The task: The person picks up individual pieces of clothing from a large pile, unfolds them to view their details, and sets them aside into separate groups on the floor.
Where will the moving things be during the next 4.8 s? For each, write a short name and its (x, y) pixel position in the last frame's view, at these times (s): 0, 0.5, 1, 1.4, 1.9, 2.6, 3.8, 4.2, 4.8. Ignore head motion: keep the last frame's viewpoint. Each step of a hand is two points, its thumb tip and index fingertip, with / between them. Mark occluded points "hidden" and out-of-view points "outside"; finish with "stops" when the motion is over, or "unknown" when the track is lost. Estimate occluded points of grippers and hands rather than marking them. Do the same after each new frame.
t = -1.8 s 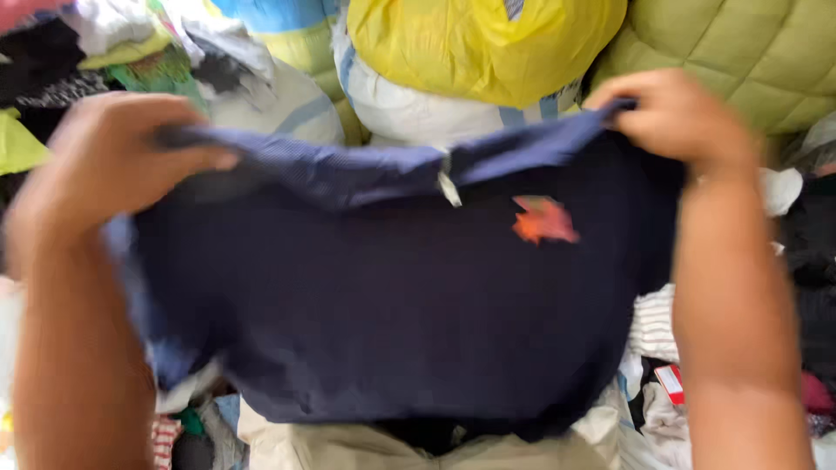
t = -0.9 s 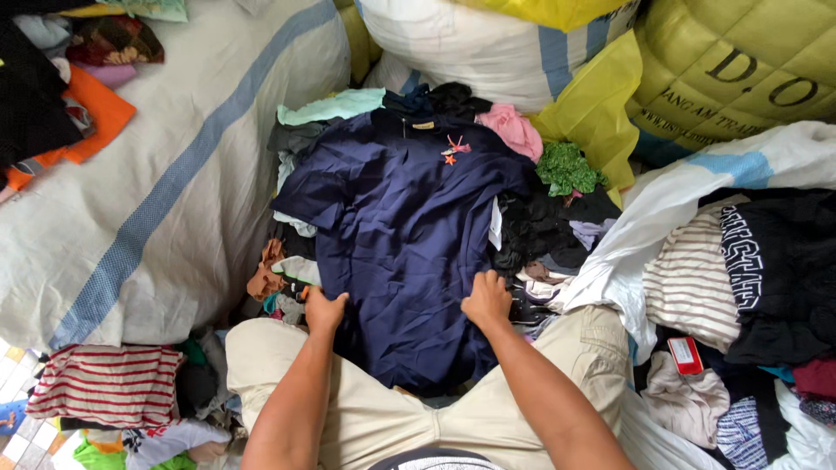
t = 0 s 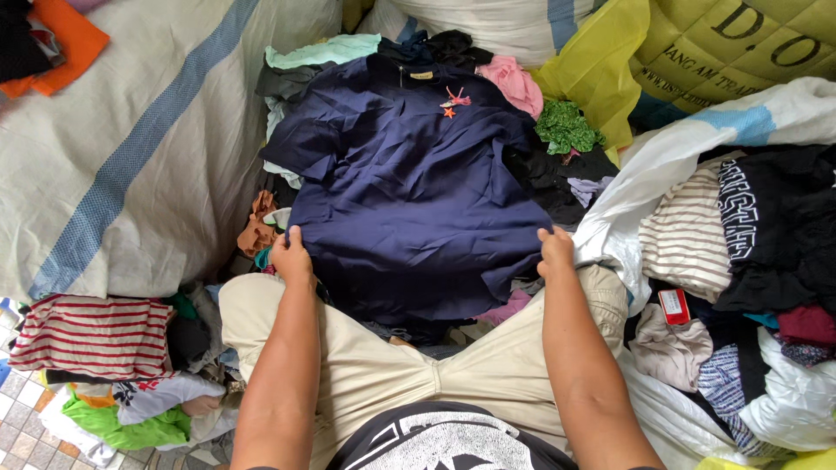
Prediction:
navy blue short-sleeved dress: (415, 189) (411, 183) (412, 183) (411, 181) (410, 177) (404, 179) (392, 177) (404, 177) (414, 168)
left hand: (296, 224)/(297, 231) (301, 219)/(276, 222) (385, 254)/(384, 248) (422, 315)/(427, 304) (464, 296)/(452, 275) (364, 198)/(367, 206) (466, 263)/(454, 256) (487, 284)/(481, 287) (410, 245)/(393, 241)
right hand: (542, 221)/(548, 220) (547, 202)/(562, 200) (475, 259)/(485, 260) (468, 266)/(490, 257) (487, 243)/(487, 215) (495, 238)/(494, 234) (496, 240)/(487, 216) (529, 218)/(523, 200) (602, 206)/(576, 196)

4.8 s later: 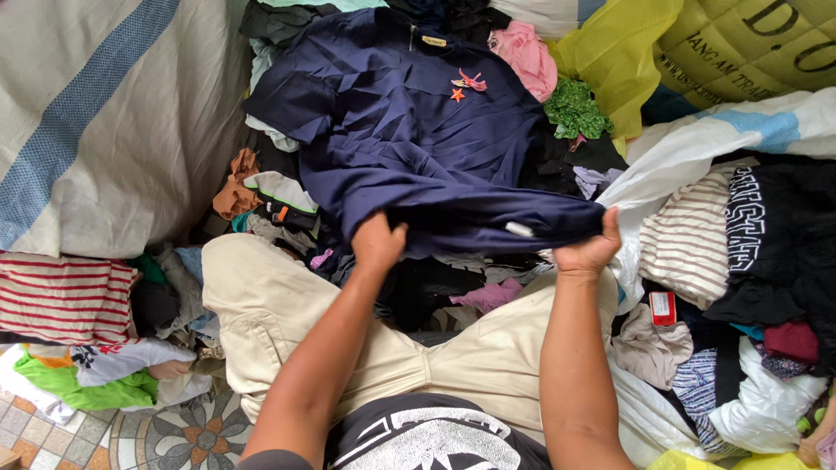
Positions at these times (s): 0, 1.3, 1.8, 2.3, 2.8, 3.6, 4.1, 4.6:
navy blue short-sleeved dress: (418, 144) (427, 219) (427, 218) (426, 231) (470, 220) (491, 208) (474, 205) (484, 211)
left hand: (405, 225)/(387, 219) (310, 395)/(285, 397) (243, 422)/(251, 407) (241, 439)/(257, 413) (360, 399)/(364, 369) (387, 393)/(437, 383) (387, 390)/(431, 381) (395, 387)/(434, 378)
right hand: (613, 206)/(587, 192) (621, 405)/(610, 378) (634, 390)/(622, 373) (604, 396)/(606, 378) (720, 360)/(720, 353) (587, 369)/(562, 349) (595, 315)/(588, 289) (579, 317)/(582, 322)

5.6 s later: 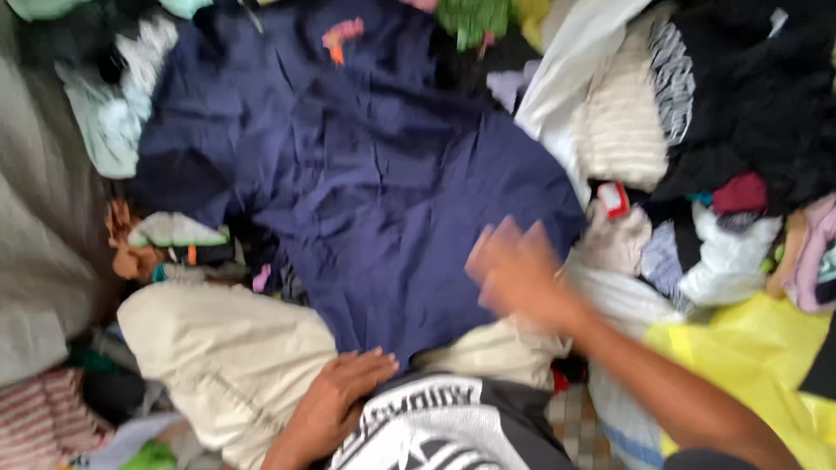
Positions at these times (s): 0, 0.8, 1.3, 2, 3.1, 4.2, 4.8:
navy blue short-sleeved dress: (372, 170) (375, 164) (364, 172) (398, 194) (377, 199) (264, 122) (296, 143)
left hand: (368, 392)/(399, 365) (358, 392)/(392, 368) (402, 344)/(402, 342) (322, 247)/(332, 216) (184, 226)/(172, 214) outside (280, 228)/(270, 227)
right hand: (495, 284)/(483, 249) (539, 222)/(533, 191) (421, 381)/(404, 307) (526, 384)/(516, 374) (564, 366)/(554, 366) (533, 95)/(528, 92) (503, 122)/(500, 125)

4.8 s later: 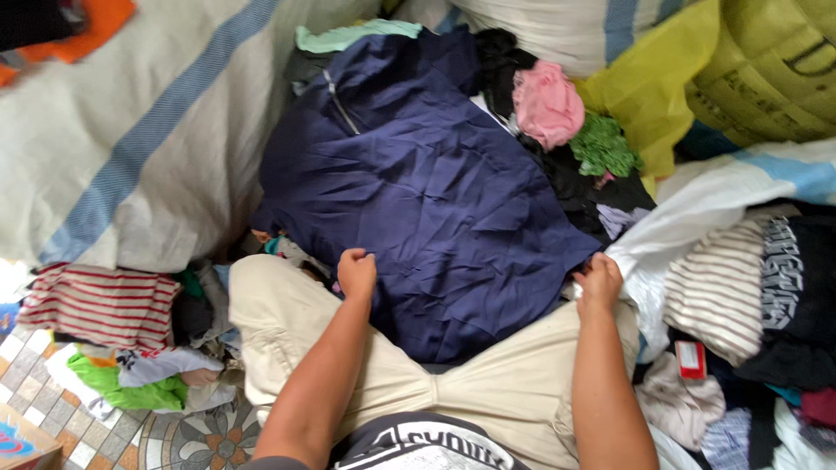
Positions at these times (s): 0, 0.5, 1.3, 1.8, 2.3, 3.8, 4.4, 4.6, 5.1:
navy blue short-sleeved dress: (418, 196) (421, 197) (422, 191) (424, 192) (427, 190) (419, 403) (627, 456) outside outside
left hand: (371, 254)/(364, 251) (376, 278)/(358, 277) (363, 252)/(343, 268) (354, 243)/(345, 253) (390, 221)/(394, 224) (386, 368)/(395, 350) (534, 347)/(529, 360) (507, 306)/(503, 320) (444, 296)/(438, 297)
right hand: (599, 250)/(594, 251) (551, 260)/(577, 261) (613, 252)/(637, 260) (624, 250)/(636, 253) (567, 250)/(615, 241) outside/(520, 421) outside outside outside

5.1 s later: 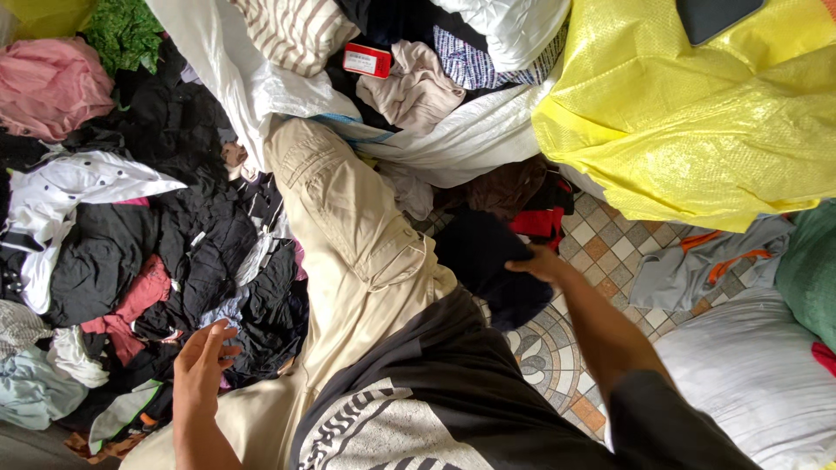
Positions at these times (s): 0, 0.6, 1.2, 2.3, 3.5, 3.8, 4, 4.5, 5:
navy blue short-sleeved dress: (494, 265) (464, 241) hidden hidden hidden hidden hidden hidden hidden
pink garment with black print: (52, 87) (52, 87) (52, 87) (52, 94) (211, 266) (159, 313) (156, 368) (94, 356) (22, 366)
left hand: (217, 326)/(230, 322) (218, 345)/(219, 336) (248, 319)/(240, 315) (251, 305)/(214, 284) (212, 293)/(223, 285) (133, 337)/(122, 326) (160, 375)/(141, 342) outside outside
right hand: (506, 265)/(512, 254) (460, 239)/(467, 225) (214, 244)/(192, 228) (75, 158)/(66, 150) (251, 362)/(251, 343) (161, 323)/(81, 323) (167, 360)/(62, 349) (117, 168)/(92, 176) outside

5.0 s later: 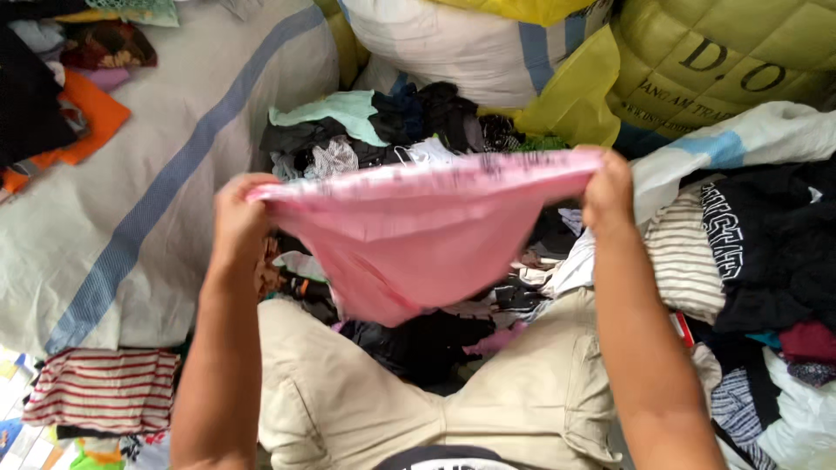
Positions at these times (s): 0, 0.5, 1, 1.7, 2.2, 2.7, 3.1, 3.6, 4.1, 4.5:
pink garment with black print: (418, 232) (419, 157) (420, 226) (407, 278) (407, 286) (403, 287) (404, 294) (403, 295) (397, 294) (394, 290)
left hand: (260, 213)/(281, 180) (297, 236)/(311, 220) (368, 321)/(363, 292) (384, 336)/(386, 296) (386, 312)/(383, 307) (422, 309)/(425, 304) (408, 346)/(405, 346) (423, 309)/(413, 309) (450, 311)/(440, 306) (447, 304)/(434, 295)
right hand: (601, 155)/(581, 151) (604, 205)/(587, 202) (523, 303)/(506, 293) (445, 290)/(456, 262) (467, 283)/(465, 285) (463, 278)/(461, 281) (480, 303)/(479, 310) (427, 311)/(422, 311) (473, 258)/(471, 260) (446, 282)/(446, 277)

